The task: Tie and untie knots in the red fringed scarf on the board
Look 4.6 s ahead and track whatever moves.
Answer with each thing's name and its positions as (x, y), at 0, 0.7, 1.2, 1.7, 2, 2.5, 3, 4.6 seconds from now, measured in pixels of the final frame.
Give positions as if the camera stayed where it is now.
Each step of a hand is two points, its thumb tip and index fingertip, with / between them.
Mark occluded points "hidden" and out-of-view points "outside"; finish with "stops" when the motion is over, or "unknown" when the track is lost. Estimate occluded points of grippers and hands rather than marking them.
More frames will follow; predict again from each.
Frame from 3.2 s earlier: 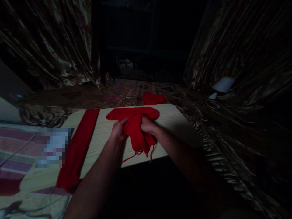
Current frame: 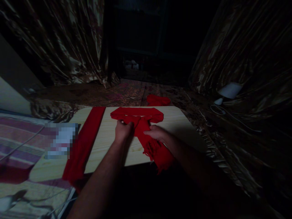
red fringed scarf: (142, 128) (146, 129) (149, 132) (149, 126) (143, 129) (142, 130) (143, 129) (140, 129)
left hand: (133, 122)/(126, 119) (145, 130)/(147, 120) (149, 130)/(149, 119) (149, 131)/(148, 121) (138, 118)/(137, 117) (129, 116)/(122, 111) (126, 115)/(122, 112) unknown

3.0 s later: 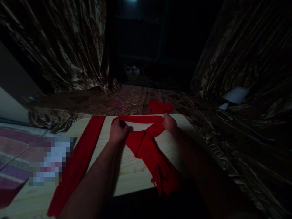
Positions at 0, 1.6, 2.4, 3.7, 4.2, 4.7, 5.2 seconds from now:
red fringed scarf: (145, 141) (142, 141) (143, 141) (142, 141) (144, 142) (152, 145) (153, 148)
right hand: (165, 121)/(163, 117) (151, 132)/(151, 125) (151, 131)/(151, 125) (154, 126)/(158, 119) (162, 127)/(162, 126) (159, 158)/(157, 150) (156, 175)/(155, 167)

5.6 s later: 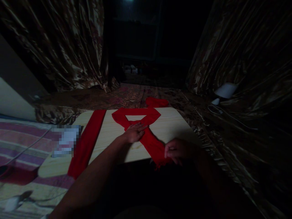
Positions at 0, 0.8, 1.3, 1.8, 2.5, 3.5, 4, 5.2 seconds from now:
right hand: (165, 154)/(164, 156) (159, 143)/(159, 145) (152, 136)/(153, 135) (158, 144)/(158, 141) (153, 135)/(154, 134) (164, 151)/(164, 149) (161, 155)/(162, 152) (168, 137)/(164, 135)

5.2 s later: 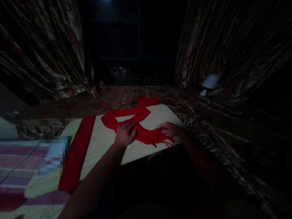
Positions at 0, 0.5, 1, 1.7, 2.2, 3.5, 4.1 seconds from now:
red fringed scarf: (139, 130) (139, 131) (139, 131) (140, 131) (133, 129) stops
left hand: (136, 130)/(135, 123) (136, 130)/(135, 123) (136, 130)/(135, 123) (136, 132)/(135, 125) (122, 131)/(120, 123) (120, 132)/(118, 132) (120, 132)/(118, 133)
right hand: (159, 134)/(156, 132) (161, 143)/(161, 141) (161, 140)/(157, 136) (158, 131)/(158, 130) (158, 124)/(158, 123) (161, 123)/(162, 122) (161, 123)/(162, 122)

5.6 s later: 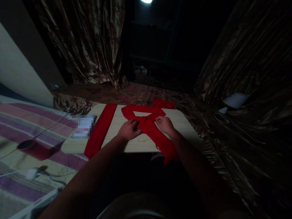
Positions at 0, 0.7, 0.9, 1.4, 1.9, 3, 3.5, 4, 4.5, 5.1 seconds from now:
red fringed scarf: (148, 125) (144, 127) (144, 128) (144, 128) (144, 127) (144, 129) (143, 127) (143, 128) (145, 124) (144, 127)
left hand: (141, 130)/(139, 121) (141, 128)/(139, 120) (142, 130)/(139, 121) (141, 131)/(139, 121) (141, 131)/(139, 118) (140, 129)/(137, 115) stops
right hand: (157, 121)/(155, 120) (144, 130)/(144, 126) (147, 125)/(143, 123) (146, 121)/(147, 119) (147, 118)/(146, 119) (144, 118)/(137, 116) (144, 120)/(145, 112) unknown

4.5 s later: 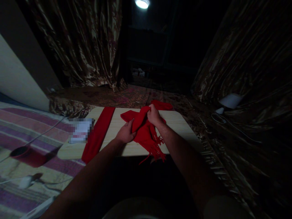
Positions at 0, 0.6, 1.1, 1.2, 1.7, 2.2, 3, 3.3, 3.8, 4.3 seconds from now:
red fringed scarf: (144, 127) (143, 129) (141, 133) (141, 133) (137, 130) (138, 127) (153, 127) (153, 127) (147, 121) (146, 122)
left hand: (135, 132)/(134, 120) (136, 132)/(133, 118) (132, 124)/(126, 114) (129, 121)/(126, 117) (121, 120)/(121, 118) (129, 122)/(133, 126) (134, 129)/(134, 124) (134, 130)/(134, 126) (127, 125)/(128, 123) (115, 121)/(117, 121)
right hand: (150, 111)/(147, 108) (148, 122)/(148, 115) (135, 122)/(131, 120) (136, 123)/(131, 120) (144, 137)/(141, 132) (137, 124)/(134, 119) (179, 122)/(179, 120) (166, 121)/(167, 121) (161, 129)/(153, 121) (176, 123)/(175, 120)

